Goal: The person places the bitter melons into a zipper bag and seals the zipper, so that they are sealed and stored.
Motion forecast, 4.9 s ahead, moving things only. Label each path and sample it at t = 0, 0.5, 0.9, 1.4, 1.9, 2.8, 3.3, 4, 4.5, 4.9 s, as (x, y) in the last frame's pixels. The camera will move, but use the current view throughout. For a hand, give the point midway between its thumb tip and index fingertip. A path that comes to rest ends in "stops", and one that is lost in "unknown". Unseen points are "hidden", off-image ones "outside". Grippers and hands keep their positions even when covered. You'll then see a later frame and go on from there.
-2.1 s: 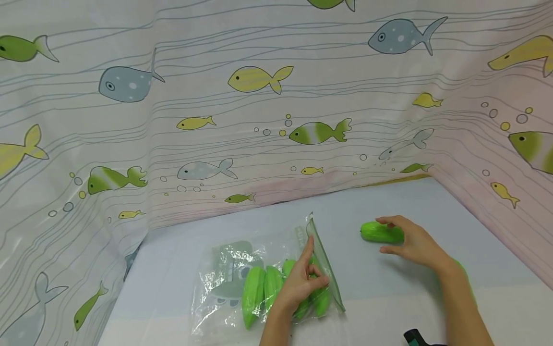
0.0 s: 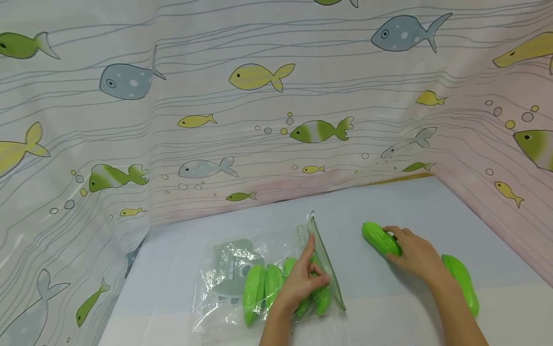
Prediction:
green bitter melon: (382, 240) (374, 238) (362, 242) (347, 253) (343, 259) (337, 268) (333, 272) stops
right hand: (382, 245) (371, 241) (360, 242) (343, 251) (339, 257) (331, 267) stops

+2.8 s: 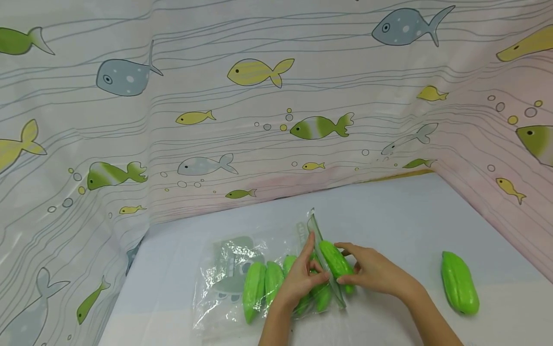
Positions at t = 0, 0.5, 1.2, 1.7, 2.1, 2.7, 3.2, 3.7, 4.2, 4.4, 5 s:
green bitter melon: (337, 265) (333, 269) (332, 268) (331, 268) (331, 269) (330, 269) (325, 269) (321, 272) (319, 275) (317, 280) (317, 284)
right hand: (331, 264) (335, 268) (333, 268) (333, 268) (332, 268) (330, 268) (327, 270) (324, 272) (323, 275) (323, 283) (334, 267)

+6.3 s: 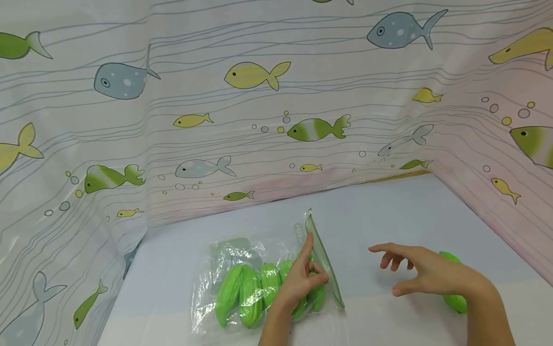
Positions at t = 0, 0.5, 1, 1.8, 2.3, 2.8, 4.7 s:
right hand: (377, 272) (385, 272) (385, 268) (412, 270) (429, 271) (437, 274) (439, 270)

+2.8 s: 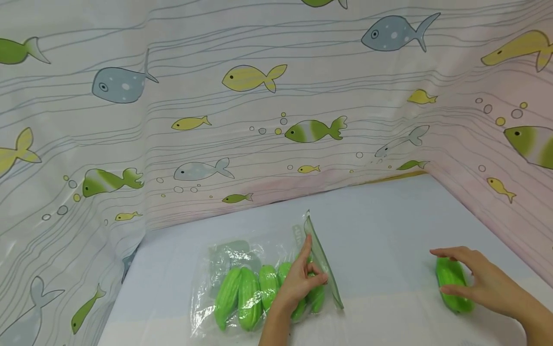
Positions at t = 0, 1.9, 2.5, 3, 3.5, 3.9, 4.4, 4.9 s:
green bitter melon: (454, 284) (442, 278) (393, 258) (363, 251) (342, 258) (336, 263) (332, 266) (331, 267)
right hand: (434, 273) (437, 270) (389, 253) (356, 247) (336, 253) (329, 258) (326, 260) (330, 270)

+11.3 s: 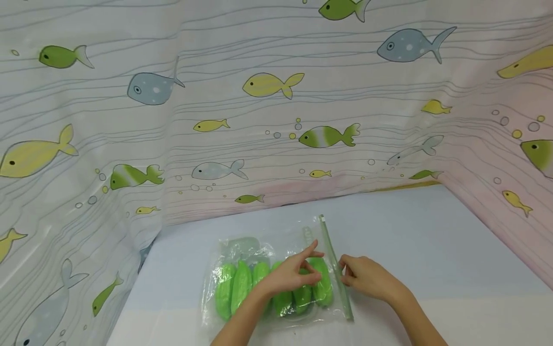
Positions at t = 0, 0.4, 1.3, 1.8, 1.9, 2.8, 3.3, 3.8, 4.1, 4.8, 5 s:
left hand: (316, 259) (316, 263) (319, 254) (318, 246) (318, 242) (310, 228) (308, 228) (306, 228) (305, 223) (315, 225) (316, 225)
right hand: (335, 277) (333, 276) (335, 283) (339, 303) (339, 303) (334, 306) (333, 310) (337, 317) (343, 318) (356, 316) (356, 318)

